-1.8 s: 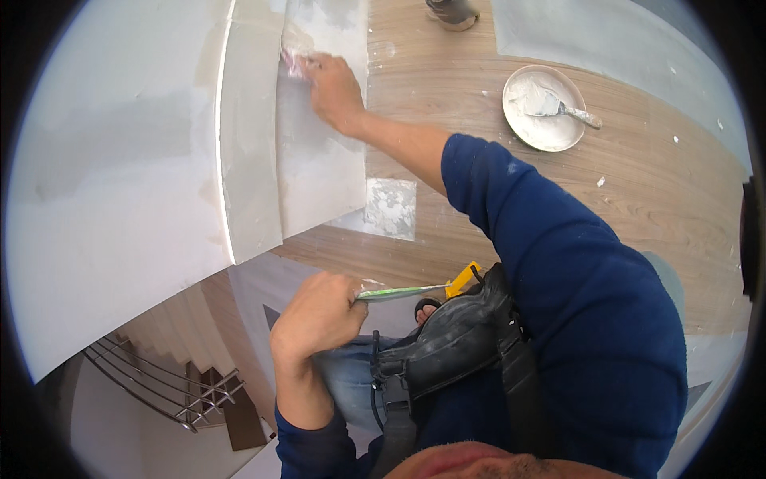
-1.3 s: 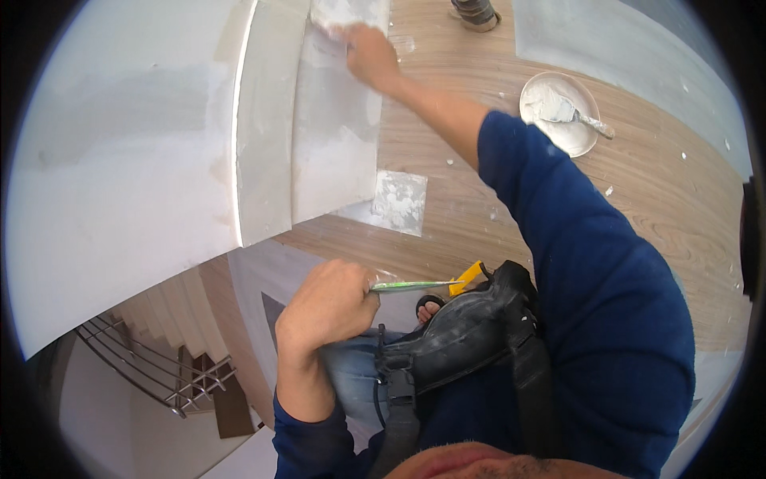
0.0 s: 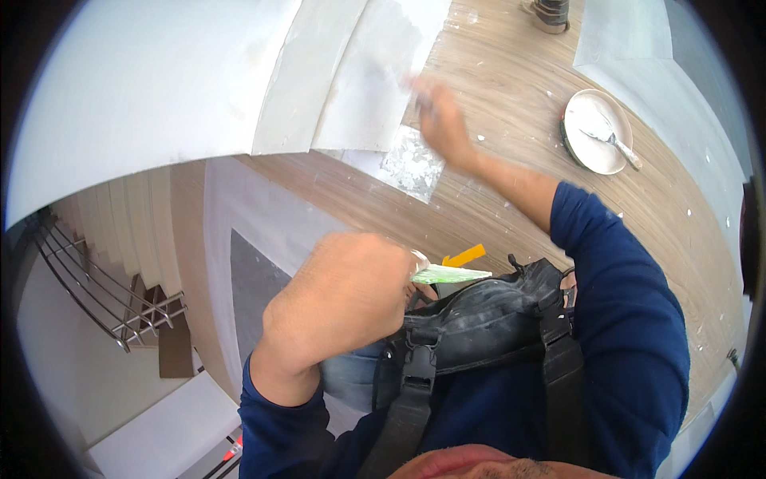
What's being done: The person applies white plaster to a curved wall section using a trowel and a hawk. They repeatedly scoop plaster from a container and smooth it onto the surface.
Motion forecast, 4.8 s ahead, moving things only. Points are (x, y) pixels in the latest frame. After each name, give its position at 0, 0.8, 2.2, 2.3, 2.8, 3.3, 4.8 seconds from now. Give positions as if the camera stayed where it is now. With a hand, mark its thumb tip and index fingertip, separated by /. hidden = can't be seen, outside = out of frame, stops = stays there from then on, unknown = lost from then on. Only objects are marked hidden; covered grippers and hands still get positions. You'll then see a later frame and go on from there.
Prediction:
plaster-smeared purple-red scraper: (405, 84) (402, 18) (315, 81) (292, 65) hidden outside (425, 20)
wide green and white scraper: (448, 274) (437, 273) (425, 260) (427, 262) (406, 256) (433, 228) (450, 209)
left hand: (390, 288)/(388, 283) (374, 284)/(380, 276) (373, 267)/(373, 262) (372, 269)/(373, 263) (353, 267)/(356, 263) (382, 234)/(379, 232) (437, 204)/(440, 189)
right hand: (417, 109)/(398, 85) (416, 56)/(409, 31) (352, 77)/(324, 58) (350, 52)/(318, 37) unknown

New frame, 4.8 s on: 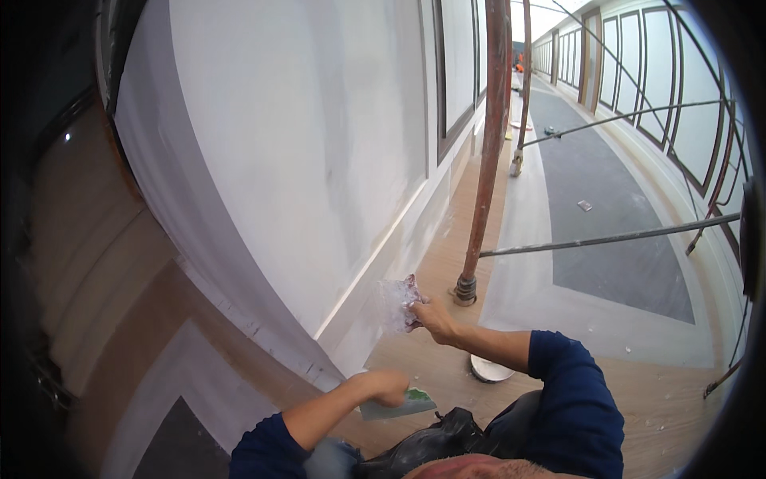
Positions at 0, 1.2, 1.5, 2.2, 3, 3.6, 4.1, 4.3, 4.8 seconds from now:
plaster-smeared purple-red scraper: (401, 303) (604, 286) (566, 284) (604, 280) (585, 276) (585, 271) (580, 258) (647, 288) (698, 304)
wide green and white scraper: (401, 405) (536, 255) (537, 244) (595, 254) (565, 248) (574, 250) (567, 247) (622, 265) (682, 271)
left hand: (394, 400)/(394, 396) (526, 278)/(533, 280) (528, 272)/(535, 274) (529, 308)/(536, 307) (605, 190)/(603, 34) (444, 421)/(449, 417) (438, 410)/(438, 410) (445, 418)/(446, 417) (464, 392)/(462, 392)
right hand: (408, 308)/(403, 309) (604, 300)/(599, 296) (567, 295)/(559, 294) (599, 292)/(591, 287) (589, 300)/(579, 297) (585, 282)/(575, 280) (578, 272)/(568, 272) (642, 298)/(634, 298) (688, 323)/(684, 321)

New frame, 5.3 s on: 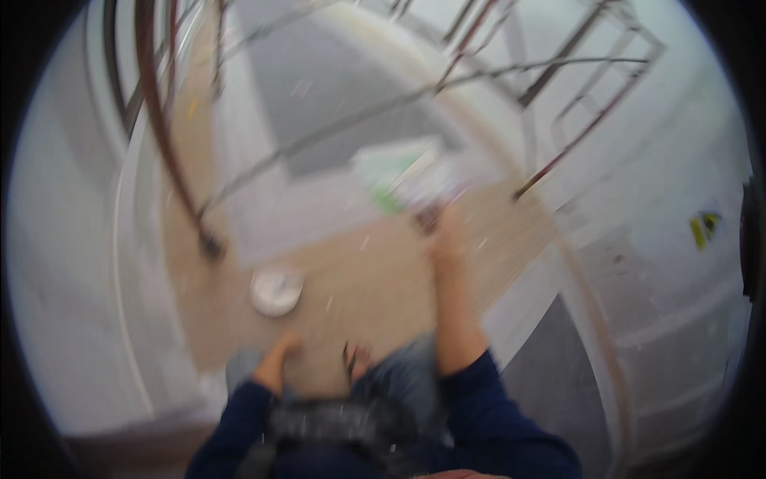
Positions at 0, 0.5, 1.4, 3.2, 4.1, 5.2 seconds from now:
plaster-smeared purple-red scraper: (426, 184) (432, 257) (386, 204) (357, 310) (372, 311) (371, 308)
wide green and white scraper: (385, 171) (409, 257) (368, 210) (332, 323) (352, 326) (349, 319)
left hand: (295, 326)/(293, 325) (303, 332)/(301, 325) (287, 162)/(281, 140) (320, 309)/(316, 303) (214, 263)/(203, 255) (259, 232)/(263, 221)
right hand: (434, 186)/(426, 186) (438, 262)/(437, 262) (396, 207)/(396, 209) (367, 311)/(363, 310) (381, 311)/(378, 307) (380, 312)/(377, 311)

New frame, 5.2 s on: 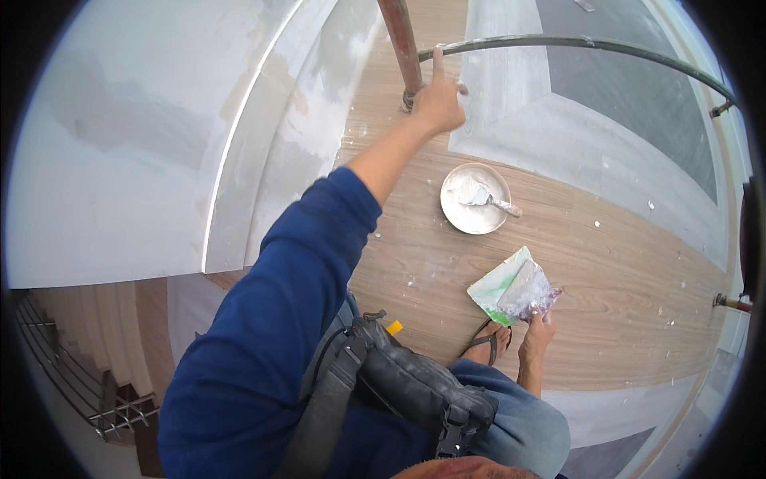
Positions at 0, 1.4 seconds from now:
plaster-smeared purple-red scraper: (529, 293) (565, 332)
wide green and white scraper: (498, 286) (549, 305)
left hand: (451, 115)/(463, 103) (402, 47)/(395, 41)
right hand: (534, 306)/(532, 300) (562, 349)/(569, 342)

